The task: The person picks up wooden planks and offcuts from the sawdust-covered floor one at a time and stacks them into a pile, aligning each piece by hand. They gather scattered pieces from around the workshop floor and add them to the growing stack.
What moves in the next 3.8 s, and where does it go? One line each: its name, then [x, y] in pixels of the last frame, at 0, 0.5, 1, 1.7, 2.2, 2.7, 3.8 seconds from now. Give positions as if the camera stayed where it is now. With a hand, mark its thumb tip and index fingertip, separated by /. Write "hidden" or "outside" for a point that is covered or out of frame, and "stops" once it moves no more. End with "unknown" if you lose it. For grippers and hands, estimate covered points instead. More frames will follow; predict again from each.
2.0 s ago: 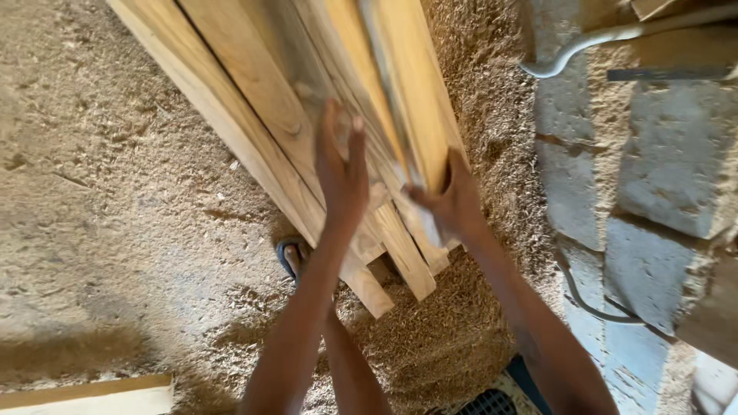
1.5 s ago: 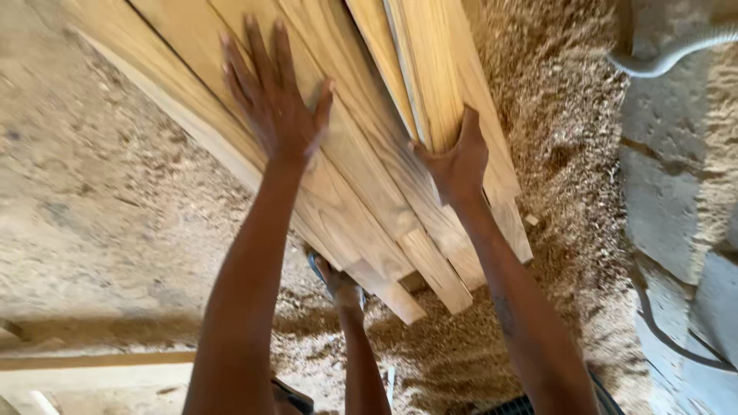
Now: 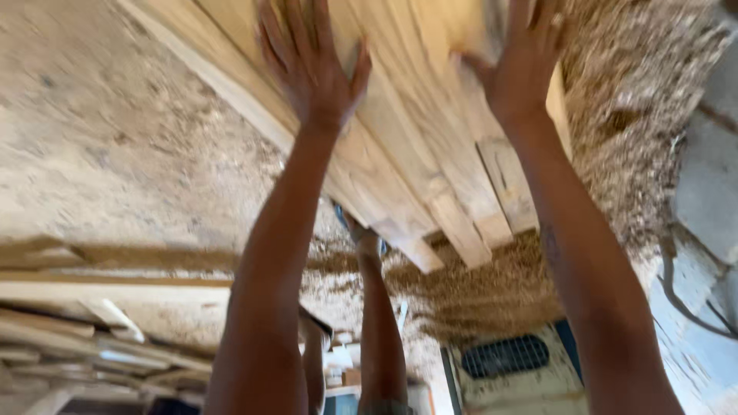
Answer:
long pale plank: hidden hidden hidden [201, 290] [79, 286] [79, 294] outside
bunch of light yellow planks: [496, 69] [236, 207] stops
right hand: [445, 52]/outside [328, 215]/[351, 188] [310, 238]/[326, 223] [282, 273]/[284, 252] [210, 304]/[165, 277] [228, 314]/[184, 314] [234, 357]/[216, 346]

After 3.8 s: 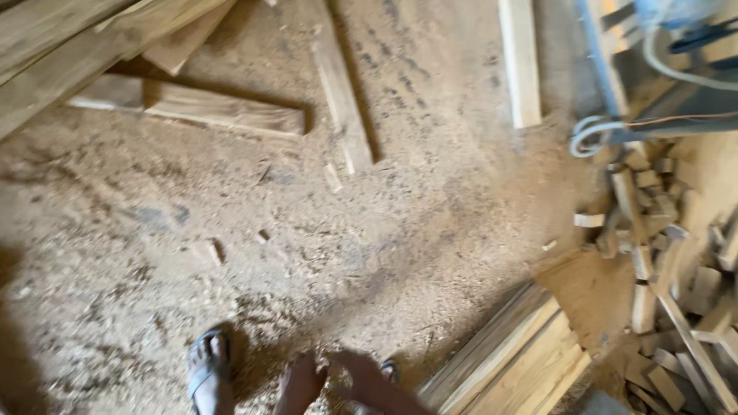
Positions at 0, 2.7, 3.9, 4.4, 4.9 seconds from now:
short yellow plank with dark grain: hidden [247, 240] [440, 362] [459, 374] outside
long reddish-brown plank: hidden [194, 236] [432, 375] [436, 351] [543, 358]
long brown plank: hidden [229, 217] [459, 303] [488, 315] [542, 354]
left hand: [329, 366]/[317, 350] [234, 224]/[210, 183] outside/[402, 401] [416, 413]/[407, 394] outside
right hand: [318, 380]/[315, 346] [274, 311]/[262, 311] outside outside outside

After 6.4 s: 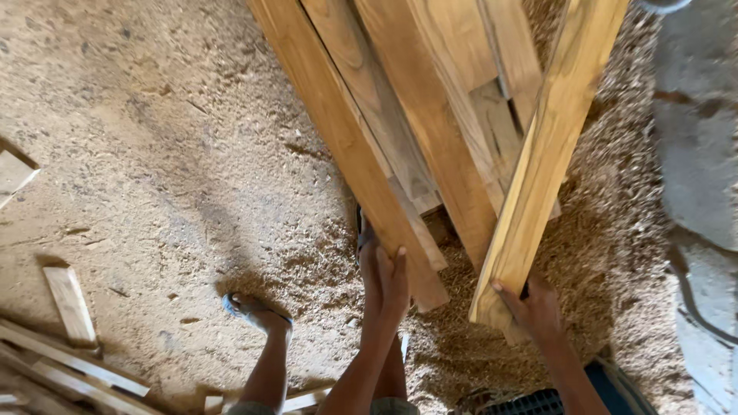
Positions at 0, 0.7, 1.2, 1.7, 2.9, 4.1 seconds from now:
short yellow plank with dark grain: [545, 159] [539, 139] [389, 85] [389, 85] outside outside
long reddish-brown plank: [340, 133] [343, 115] [343, 115] [325, 82] outside outside
long brown plank: [424, 115] outside outside outside outside hidden
left hand: [402, 247]/[385, 232] [383, 229]/[379, 219] [321, 159]/[321, 145] [302, 7]/[265, 23] outside outside
right hand: [494, 284]/[505, 275] [516, 251]/[512, 266] [422, 133]/[434, 115] outside outside outside

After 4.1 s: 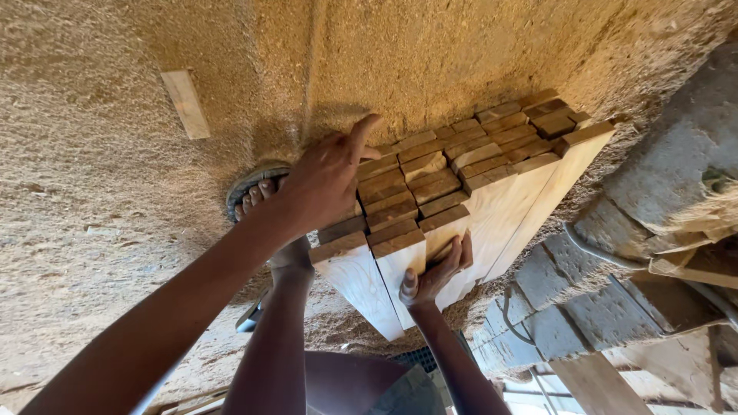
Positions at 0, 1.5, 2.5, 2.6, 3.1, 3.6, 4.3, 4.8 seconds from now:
left hand: [345, 169]/[377, 116] [364, 195]/[390, 150] [374, 208]/[403, 176] [381, 216]/[411, 187] [381, 236]/[408, 194] [311, 180]/[329, 144] [315, 200]/[328, 149] [299, 207]/[320, 160]

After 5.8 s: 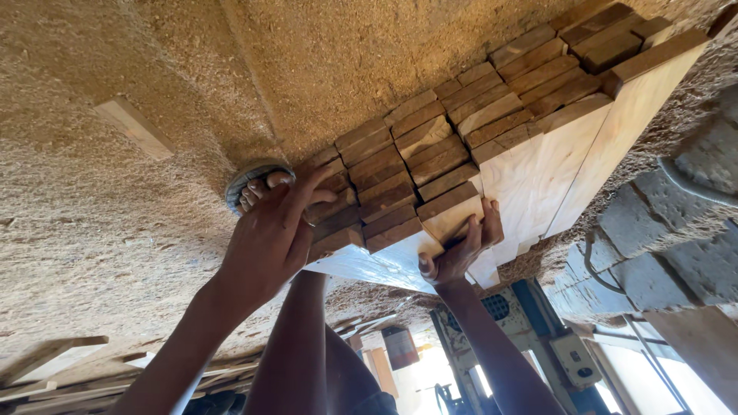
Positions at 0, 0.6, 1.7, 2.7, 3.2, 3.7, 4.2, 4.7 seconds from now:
left hand: [302, 224]/[324, 166] [334, 227]/[337, 190] [325, 256]/[310, 217] [326, 222]/[309, 175] [320, 200]/[301, 155] [360, 234]/[320, 167] [396, 264]/[380, 206] [397, 251]/[376, 187]
right hand: [424, 256]/[476, 213] [423, 254]/[474, 211] [416, 245]/[465, 202] stops

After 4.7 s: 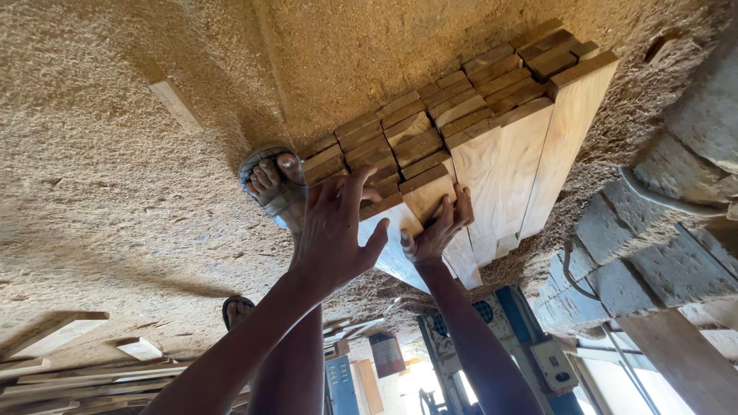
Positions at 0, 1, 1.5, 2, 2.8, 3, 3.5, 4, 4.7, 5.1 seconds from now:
short yellow plank with dark grain: [431, 201] [431, 201] [431, 201] [431, 201] [431, 201] [431, 201] [431, 201] [436, 207] [500, 323] [485, 305]
left hand: [383, 222]/[368, 166] [375, 193]/[360, 144] [375, 182]/[356, 132] [291, 208]/[276, 189] [358, 258]/[326, 240] [406, 316]/[385, 293] [416, 306]/[399, 279] [419, 300]/[396, 273] [465, 334]/[466, 301] [482, 328]/[465, 308]
right hand: [403, 229]/[448, 193] [405, 231]/[448, 194] [404, 232]/[448, 194] [402, 223]/[443, 189] [417, 214]/[440, 177] [417, 215]/[440, 179] [418, 214]/[445, 181] [394, 226]/[441, 192] [463, 337]/[520, 314] [451, 332]/[508, 313]

